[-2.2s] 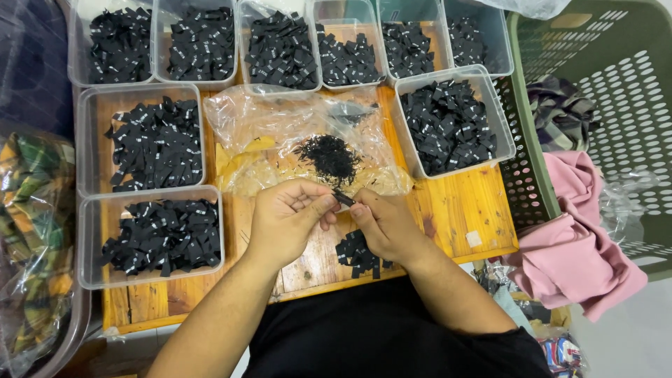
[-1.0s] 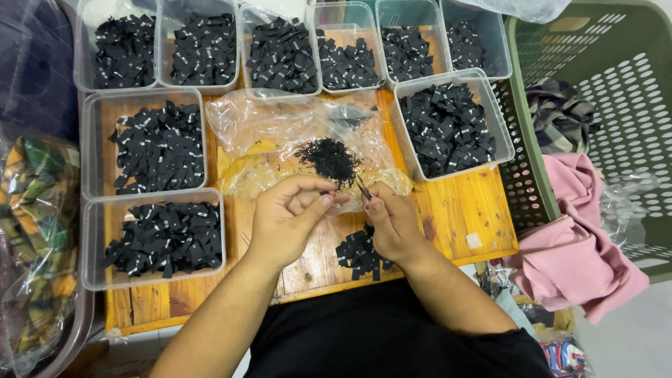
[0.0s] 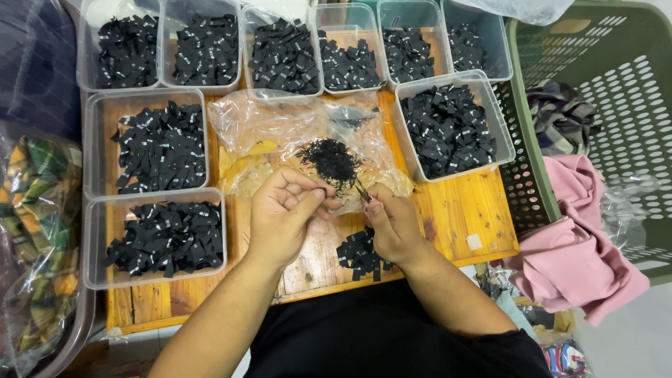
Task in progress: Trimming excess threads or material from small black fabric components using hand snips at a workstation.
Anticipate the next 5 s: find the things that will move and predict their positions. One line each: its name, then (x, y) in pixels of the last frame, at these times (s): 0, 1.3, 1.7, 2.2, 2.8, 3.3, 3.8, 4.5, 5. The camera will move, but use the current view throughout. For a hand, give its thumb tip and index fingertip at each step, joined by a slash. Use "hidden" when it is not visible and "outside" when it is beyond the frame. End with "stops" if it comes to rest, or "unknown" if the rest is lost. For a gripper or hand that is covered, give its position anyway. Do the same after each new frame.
pink-handled thread snips: (364, 193) (348, 202) (348, 203) (349, 203) (348, 201) (366, 189) (364, 193) (372, 196) (376, 193)
small black fabric label: (328, 192) (333, 192) (333, 193) (334, 193) (335, 191) (335, 186) (333, 184) (188, 160) hidden
left hand: (321, 193)/(316, 186) (328, 195)/(326, 187) (331, 193)/(329, 185) (331, 194)/(329, 187) (331, 195)/(329, 190) (329, 190)/(331, 178) (330, 189)/(328, 175) (185, 160)/(189, 155) (174, 154)/(178, 137)
right hand: (375, 199)/(364, 213) (348, 209)/(347, 212) (348, 210)/(348, 213) (350, 208)/(347, 214) (353, 206)/(350, 216) (378, 192)/(362, 209) (373, 196)/(358, 207) (380, 201)/(364, 209) (386, 197)/(368, 206)

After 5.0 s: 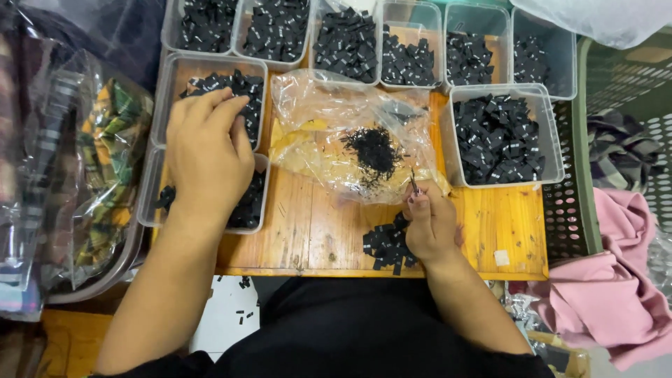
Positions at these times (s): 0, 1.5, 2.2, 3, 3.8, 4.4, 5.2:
pink-handled thread snips: (415, 189) (423, 196) (418, 203) (414, 199) (401, 185) (393, 190) (390, 187)
small black fabric label: hidden (356, 224) (373, 205) (389, 193) (382, 171) stops
left hand: (237, 117)/(244, 102) (363, 240)/(366, 235) (373, 214)/(368, 213) (376, 205)/(386, 193) (377, 173)/(379, 168) stops
right hand: (425, 194)/(404, 201) (432, 198)/(407, 204) (403, 210)/(401, 207) (392, 197)/(394, 193) (412, 187)/(388, 206) (401, 192)/(385, 202) (398, 191)/(384, 203)

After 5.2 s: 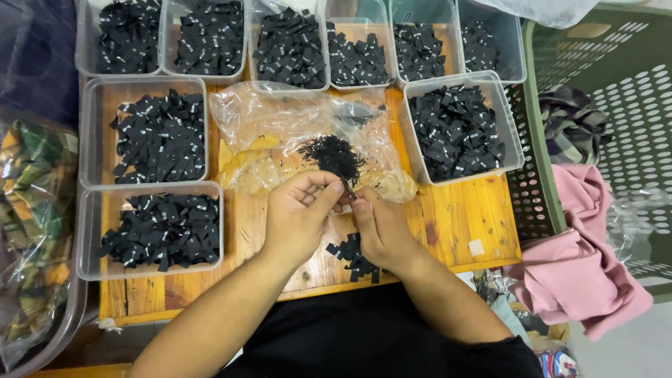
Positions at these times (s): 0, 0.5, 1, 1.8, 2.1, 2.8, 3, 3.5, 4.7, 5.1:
pink-handled thread snips: (354, 196) (354, 193) (381, 198) (377, 198) (381, 198) (371, 195) (360, 198) (352, 202) stops
left hand: (340, 185)/(343, 183) (338, 183)/(342, 179) (345, 195)/(345, 173) (344, 201)/(344, 176) (344, 203)/(342, 170) (340, 195)/(345, 186) (335, 193)/(340, 187) (336, 194)/(340, 190) (336, 196)/(340, 195) (335, 198)/(339, 197)
right hand: (362, 200)/(350, 213) (368, 195)/(356, 218) (359, 198)/(361, 181) (357, 201)/(354, 196) (358, 201)/(355, 194) (372, 198)/(356, 204) (367, 202)/(351, 217) stops

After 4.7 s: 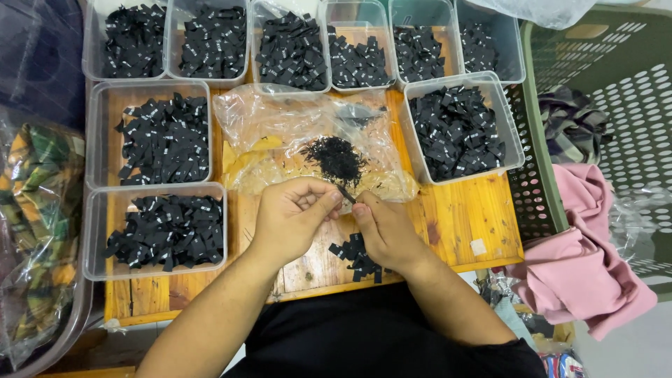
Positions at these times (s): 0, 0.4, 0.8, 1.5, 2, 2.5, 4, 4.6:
pink-handled thread snips: (352, 201) (352, 203) (352, 204) (350, 202) (377, 190) (378, 195) (384, 201) (379, 211)
small black fabric label: (340, 191) (341, 193) (341, 193) (338, 192) (331, 183) (332, 180) hidden hidden
left hand: (338, 195)/(342, 193) (337, 196)/(341, 195) (339, 197)/(343, 195) (337, 197)/(342, 195) (321, 178)/(336, 177) (319, 183)/(332, 174) (334, 254)/(334, 245) (333, 246)/(330, 241)
right hand: (359, 205)/(355, 220) (361, 207)/(354, 219) (361, 207)/(353, 218) (359, 206)/(354, 222) (389, 192)/(371, 215) (391, 196)/(373, 219) (393, 208)/(374, 222) (366, 217)/(364, 220)

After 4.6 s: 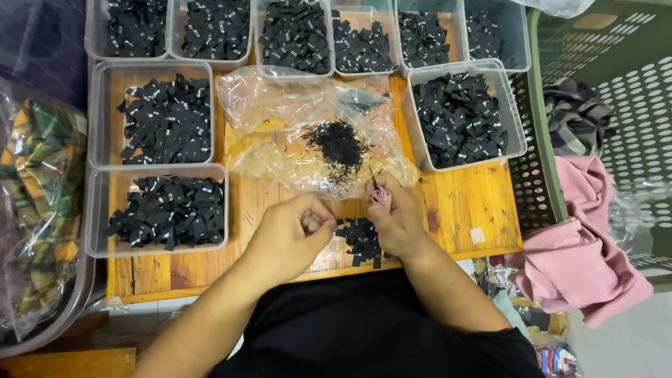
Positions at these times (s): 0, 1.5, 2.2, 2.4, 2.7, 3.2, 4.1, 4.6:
pink-handled thread snips: (379, 192) (388, 193) (358, 187) (358, 189) (357, 189) (358, 189) (354, 186) (375, 178)
small black fabric label: (336, 222) (354, 191) (346, 175) (348, 175) (348, 175) (349, 176) (343, 175) (333, 169)
left hand: (332, 227)/(330, 222) (351, 195)/(355, 185) (339, 180)/(345, 176) (340, 180)/(346, 178) (339, 180)/(346, 178) (341, 180)/(346, 181) (336, 176)/(341, 176) (319, 168)/(335, 152)
right hand: (366, 198)/(364, 202) (359, 189)/(359, 186) (370, 190)/(356, 204) (370, 191)/(356, 205) (368, 192)/(357, 203) (368, 192)/(357, 204) (363, 188)/(356, 205) (388, 180)/(368, 197)

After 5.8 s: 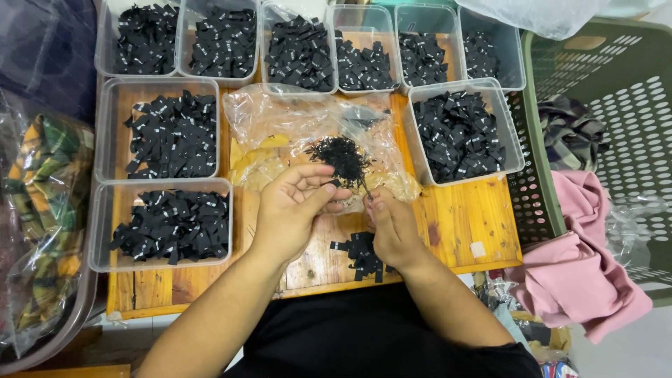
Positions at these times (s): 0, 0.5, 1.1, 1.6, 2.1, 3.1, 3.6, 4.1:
pink-handled thread snips: (370, 195) (354, 201) (351, 201) (351, 201) (351, 201) (350, 201) (371, 191) (353, 199)
left hand: (334, 187)/(334, 173) (330, 188)/(334, 180) (335, 191)/(339, 188) (337, 193)/(341, 189) (336, 193)/(339, 190) (336, 197)/(339, 193) (318, 181)/(335, 182) (333, 192)/(339, 188)
right hand: (383, 198)/(366, 217) (362, 205)/(355, 214) (360, 207)/(353, 216) (359, 207)/(353, 216) (357, 208)/(353, 217) (357, 207)/(352, 216) (386, 193)/(369, 213) (360, 205)/(353, 213)

